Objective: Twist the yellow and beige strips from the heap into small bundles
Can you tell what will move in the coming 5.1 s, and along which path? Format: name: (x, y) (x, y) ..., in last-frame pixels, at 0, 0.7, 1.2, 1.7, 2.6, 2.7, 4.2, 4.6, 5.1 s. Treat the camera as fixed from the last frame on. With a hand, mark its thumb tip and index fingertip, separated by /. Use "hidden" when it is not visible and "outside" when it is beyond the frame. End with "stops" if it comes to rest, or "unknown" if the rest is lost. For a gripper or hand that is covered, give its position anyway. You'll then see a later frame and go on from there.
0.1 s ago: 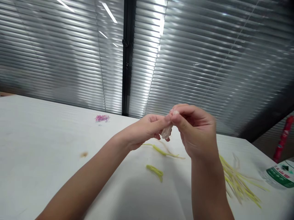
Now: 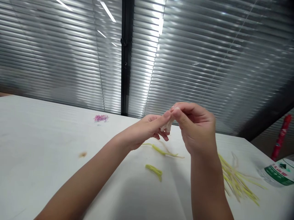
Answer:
small folded yellow bundle: (154, 170) hidden hidden (66, 126) hidden hidden outside stops
long yellow strip: (147, 144) (147, 144) (147, 144) (147, 144) (146, 134) (147, 134) (158, 144) stops
left hand: (170, 116)/(164, 135) (153, 182)/(155, 182) (130, 166)/(135, 165) (67, 130)/(67, 128) (159, 148)/(163, 149) (158, 147)/(162, 148) unknown
right hand: (176, 111)/(176, 113) (213, 94)/(204, 103) (212, 94)/(198, 105) (216, 92)/(202, 108) (197, 95)/(191, 111) (196, 95)/(190, 111) (194, 96)/(189, 112) (202, 94)/(196, 113) (199, 94)/(195, 114)

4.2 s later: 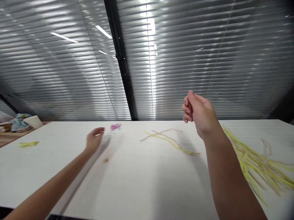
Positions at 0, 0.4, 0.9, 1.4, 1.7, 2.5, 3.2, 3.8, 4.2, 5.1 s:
small folded beige bundle: hidden hidden hidden hidden (178, 111) (175, 112) (179, 110) (191, 101) (193, 100) (175, 114)
long beige strip: (175, 141) (175, 141) (177, 141) (171, 125) (159, 114) (147, 111) (148, 118) (159, 111) (163, 111) (144, 106)
right hand: (188, 90)/(188, 105) (195, 85)/(196, 105) (192, 86)/(196, 106) (175, 97)/(181, 111) (168, 110)/(171, 114) (163, 112)/(163, 112) (168, 109)/(167, 108) (180, 96)/(179, 97) (182, 94)/(182, 97) (164, 112)/(160, 109)

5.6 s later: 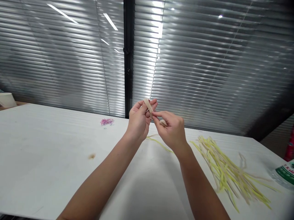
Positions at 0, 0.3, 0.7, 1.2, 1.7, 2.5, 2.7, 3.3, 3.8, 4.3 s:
small folded beige bundle: (163, 123) (160, 124) (169, 119) (172, 118) (171, 118) (161, 125) (162, 125) (157, 129) (169, 117) hidden
long beige strip: (149, 106) (149, 107) (154, 106) (154, 110) (154, 110) (144, 120) (144, 121) (140, 126) (154, 112) (161, 121)
left hand: (150, 102)/(149, 102) (150, 102)/(149, 102) (152, 100)/(154, 100) (153, 100)/(154, 99) (151, 99)/(152, 100) (132, 107)/(139, 108) (131, 105)/(140, 111) (126, 117)/(133, 117) (154, 97)/(160, 96) (158, 111)/(163, 111)
right hand: (156, 119)/(152, 115) (155, 118)/(152, 116) (157, 115)/(155, 113) (157, 117)/(155, 117) (158, 118)/(157, 121) (149, 129)/(145, 129) (149, 129)/(145, 130) (145, 133)/(141, 137) (158, 113)/(156, 118) (162, 114)/(158, 115)

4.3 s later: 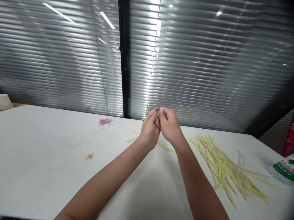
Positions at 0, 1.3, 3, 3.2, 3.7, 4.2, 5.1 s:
long beige strip: (158, 119) (20, 126) hidden hidden hidden hidden hidden
bunch of yellow and beige strips: hidden hidden (225, 145) (226, 138) (224, 135) (229, 130) (147, 132)
left hand: (155, 110)/(160, 110) (52, 122)/(54, 121) (157, 150)/(160, 151) (158, 150)/(160, 151) (157, 151)/(160, 152) (157, 151)/(161, 153) (147, 138)/(149, 141)
right hand: (159, 112)/(155, 114) (158, 126)/(161, 122) (219, 145)/(224, 146) (220, 141)/(225, 141) (218, 136)/(221, 138) (223, 129)/(224, 132) (144, 134)/(150, 137)

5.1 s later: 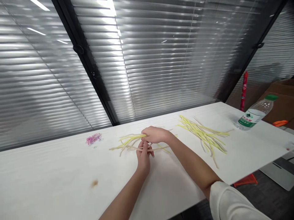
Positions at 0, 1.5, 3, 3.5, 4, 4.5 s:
bunch of yellow and beige strips: (145, 136) (147, 133) (152, 109) (162, 102) (141, 145) (145, 136)
long beige strip: (147, 150) (147, 151) (146, 152) (147, 152) (147, 151) (136, 144)
left hand: (147, 141)/(149, 142) (143, 140)/(145, 141) (142, 139)/(145, 141) (143, 140)/(146, 143) (133, 143)/(141, 140) (133, 143)/(141, 138)
right hand: (143, 139)/(149, 139) (147, 135)/(148, 133) (151, 112)/(148, 110) (165, 104)/(161, 101) (143, 150)/(141, 145) (149, 139)/(144, 138)

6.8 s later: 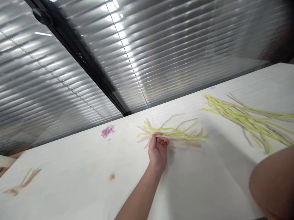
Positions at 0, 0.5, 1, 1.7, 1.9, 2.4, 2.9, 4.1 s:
long beige strip: (162, 137) (159, 135) (161, 130) (166, 127) (165, 127) (173, 122) (157, 127) (150, 138)
left hand: (154, 134)/(161, 135) (152, 133)/(158, 132) (150, 134)/(156, 132) (148, 136)/(153, 130) (144, 135)/(148, 131) (155, 136)/(158, 133) (151, 134)/(155, 130) (143, 135)/(147, 132)

